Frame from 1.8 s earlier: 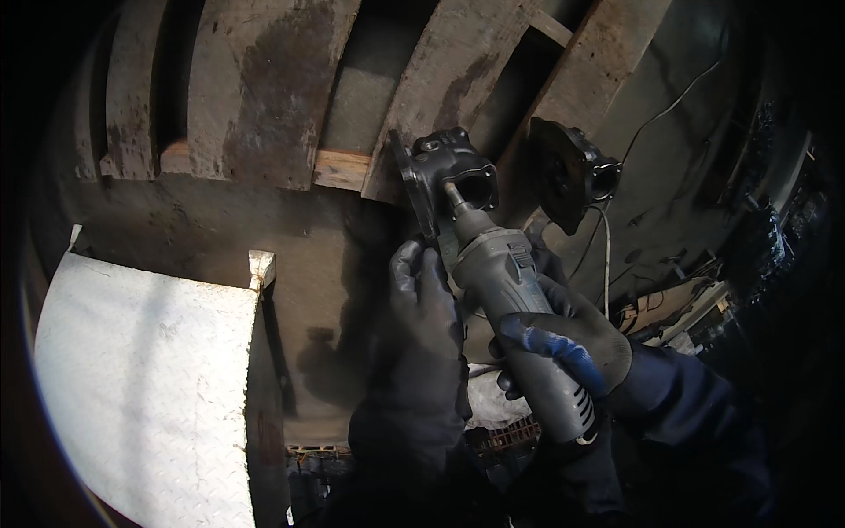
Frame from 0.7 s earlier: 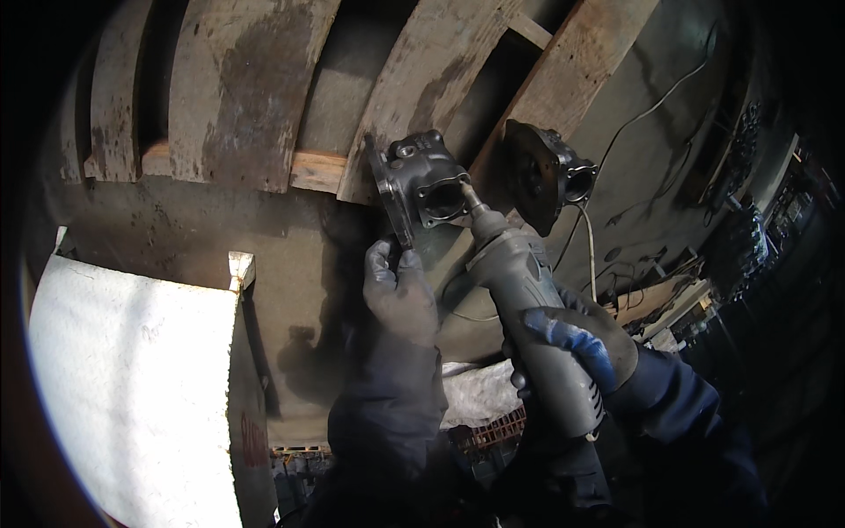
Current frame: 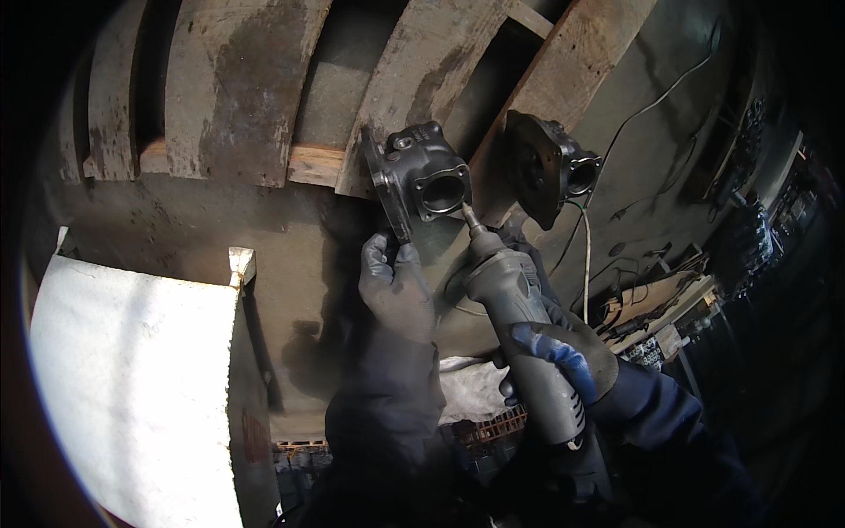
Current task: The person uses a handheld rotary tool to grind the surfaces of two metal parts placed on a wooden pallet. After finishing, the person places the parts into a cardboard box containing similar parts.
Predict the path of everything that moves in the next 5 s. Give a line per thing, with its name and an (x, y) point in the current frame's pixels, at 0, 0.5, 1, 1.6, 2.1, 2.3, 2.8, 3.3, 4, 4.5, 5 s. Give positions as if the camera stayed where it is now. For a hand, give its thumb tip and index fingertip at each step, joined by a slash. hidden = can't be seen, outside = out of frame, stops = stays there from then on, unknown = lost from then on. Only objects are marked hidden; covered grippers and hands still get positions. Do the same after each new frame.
gray handheld rotary grinder: (523, 323) (494, 330) (488, 330) (537, 377) (537, 376) (539, 370) (542, 359) (550, 352) (549, 352) (514, 333) (507, 321)
black flanged metal housing: (416, 176) (418, 177) (417, 174) (419, 177) (433, 185) (429, 178) (424, 152) (439, 206) (396, 174) (390, 184) (390, 184)
left hand: (401, 243)/(389, 229) (406, 248)/(397, 234) (404, 247)/(394, 232) (358, 124)/(390, 143) (384, 189)/(403, 190) (398, 218)/(400, 197) (406, 223)/(393, 194) (411, 228)/(406, 205) (381, 208)/(364, 197) (398, 278)/(369, 253) (478, 315)/(501, 273)
right hand: (529, 342)/(508, 320) (504, 336)/(481, 320) (488, 333)/(464, 317) (546, 411)/(520, 382) (542, 406)/(524, 379) (545, 404)/(528, 383) (550, 395)/(528, 359) (556, 390)/(537, 352) (552, 391)/(536, 361) (526, 377)/(503, 331) (517, 325)/(480, 325)

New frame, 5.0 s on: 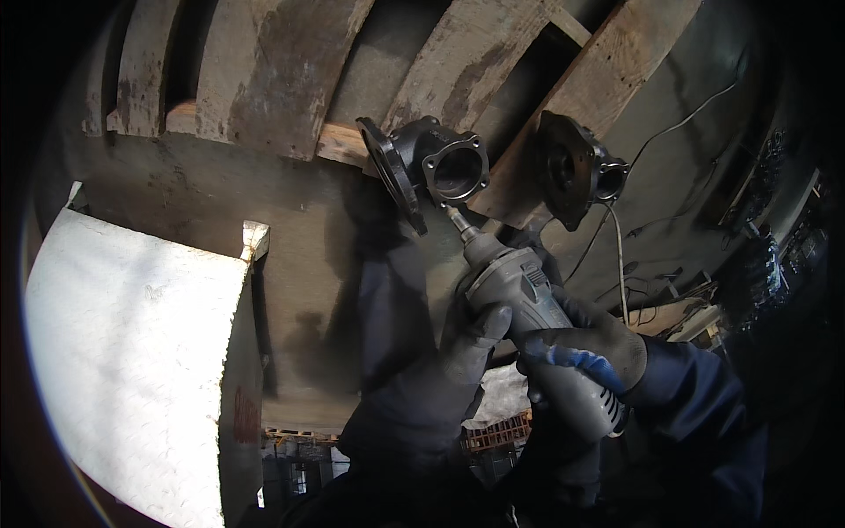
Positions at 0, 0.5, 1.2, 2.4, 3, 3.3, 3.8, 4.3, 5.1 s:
gray handheld rotary grinder: (528, 314) (524, 304) (558, 287) (532, 270) (605, 305) (635, 322) (619, 336) (632, 324) (610, 316)
black flanged metal housing: (580, 169) (580, 169) (580, 169) (580, 169) (580, 169) (580, 169) (584, 164) (540, 176) (543, 182)
left hand: (501, 305)/(524, 267) (491, 290)/(518, 253) (524, 254)/(548, 230) (470, 259)/(519, 216) (574, 295)/(572, 248) (524, 158)/(520, 172) (573, 174)/(566, 173) (527, 208)/(531, 175) (532, 211)/(535, 188)
right hand: (540, 317)/(499, 317) (533, 354)/(524, 288) (563, 299)/(547, 276) (527, 299)/(513, 257) (597, 368)/(583, 304) (632, 353)/(611, 327) (619, 360)/(599, 340) (632, 357)/(613, 327) (625, 320)/(591, 315)

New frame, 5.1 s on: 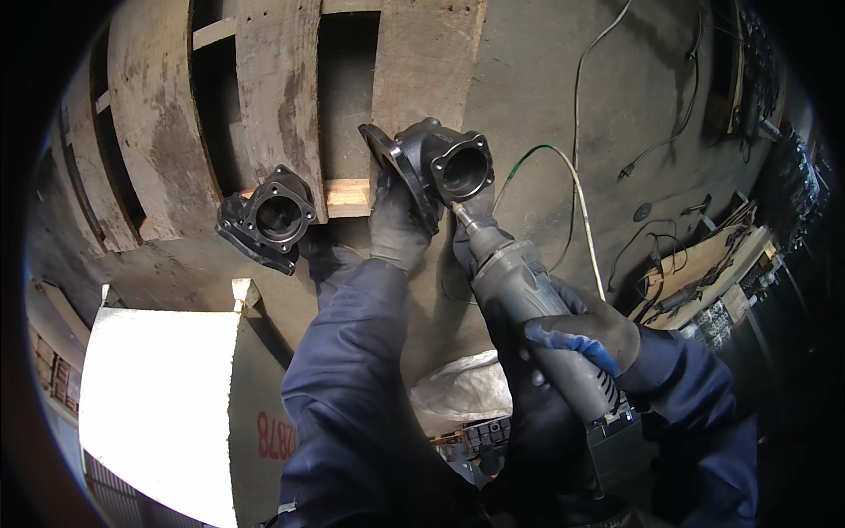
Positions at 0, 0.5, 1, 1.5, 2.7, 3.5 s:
gray handheld rotary grinder: (531, 306) (522, 311) (552, 291) (554, 288) (534, 283) (545, 275)
black flanged metal housing: (430, 166) (425, 170) (414, 176) (410, 176) (417, 177) (407, 175)
left hand: (432, 201)/(425, 176) (433, 201)/(426, 172) (430, 208)/(416, 183) (431, 212)/(417, 186) (429, 207)/(416, 188) (426, 229)/(419, 194)
right hand: (541, 311)/(513, 307) (533, 336)/(506, 310) (561, 303)/(536, 294) (560, 316)/(539, 286) (549, 287)/(502, 301) (550, 295)/(517, 282)

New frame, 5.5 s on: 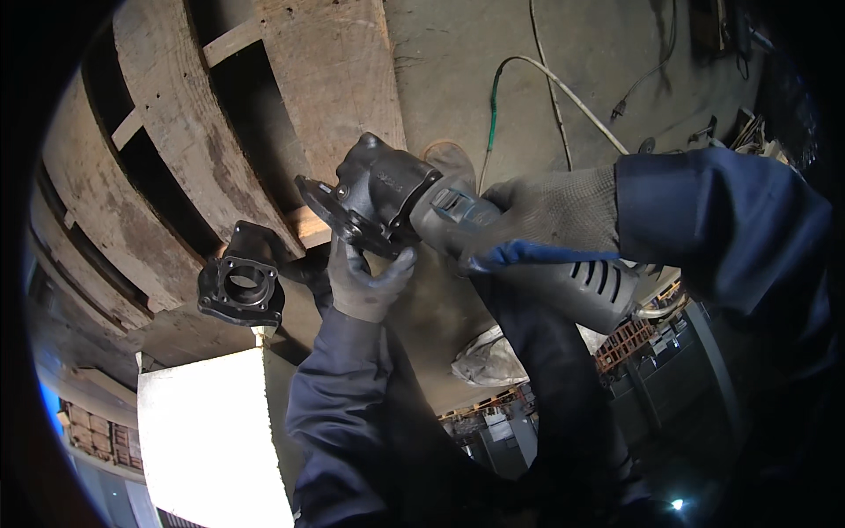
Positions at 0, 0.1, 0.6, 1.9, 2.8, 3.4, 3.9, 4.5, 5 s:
gray handheld rotary grinder: (508, 251) (503, 251) (569, 270) (516, 259) (512, 283) (527, 279) (524, 288) (487, 300) (508, 287)
black flanged metal housing: (370, 193) (370, 193) (371, 193) (372, 193) (381, 190) (387, 187) (384, 188) stops
right hand: (457, 269)/(468, 231) (466, 268)/(471, 231) (585, 324)/(545, 274) (507, 304)/(484, 265) (497, 311)/(495, 269) (505, 312)/(516, 273) (504, 326)/(518, 284) (493, 321)/(488, 304) (513, 300)/(507, 304)

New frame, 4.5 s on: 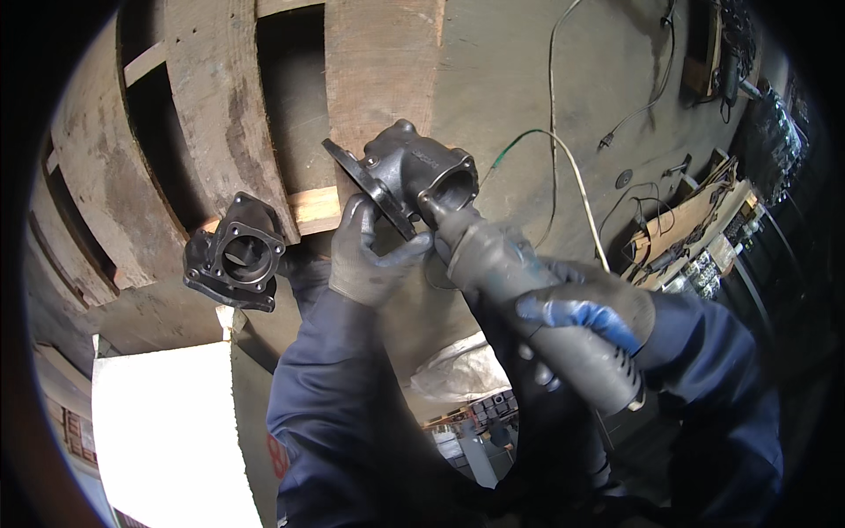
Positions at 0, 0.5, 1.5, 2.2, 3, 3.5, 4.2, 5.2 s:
gray handheld rotary grinder: (518, 288) (534, 278) (563, 298) (555, 188) (472, 104) (394, 13) (387, 19) (401, 33)
black flanged metal housing: (403, 176) (399, 177) (395, 175) (402, 297) (395, 289) (377, 316) (377, 292) (368, 291)
left hand: (430, 240)/(395, 197) (425, 238)/(391, 195) (407, 227)/(383, 189) (403, 329)/(382, 292) (402, 324)/(390, 304) (346, 336)/(358, 297) (382, 325)/(366, 293) (378, 315)/(358, 288)
right hand: (532, 303)/(510, 295) (548, 285)/(527, 295) (580, 328)/(545, 299) (539, 233)/(543, 172) (475, 70)/(455, 72) (351, 8)/outside (366, 38)/(403, 10) (335, 188)/(357, 118)

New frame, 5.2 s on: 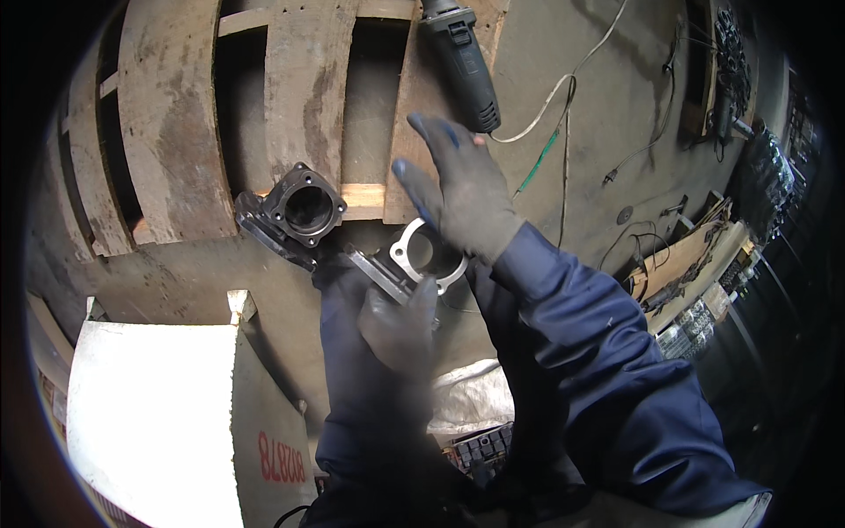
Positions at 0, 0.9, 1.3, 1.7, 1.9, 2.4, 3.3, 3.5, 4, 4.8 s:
black flanged metal housing: (292, 214) (292, 214) (292, 214) (292, 214) (303, 207) (271, 234) outside (401, 527) outside outside
black flanged metal housing: (412, 264) (458, 277) (479, 286) (508, 289) (564, 301) (627, 363) (552, 472) (529, 496) outside outside
left hand: (419, 286)/(402, 263) (442, 307)/(440, 273) (485, 331)/(466, 290) (416, 274)/(368, 250) (364, 182)/(326, 198) (299, 260)/(293, 253) outside outside/(389, 517) outside outside
right hand: (407, 162)/(430, 112) (500, 301)/(502, 217) (511, 320)/(504, 231) (517, 333)/(564, 242) (560, 342)/(606, 261) (617, 393)/(663, 340) (715, 363)/(744, 308) (698, 393)/(734, 337) outside outside

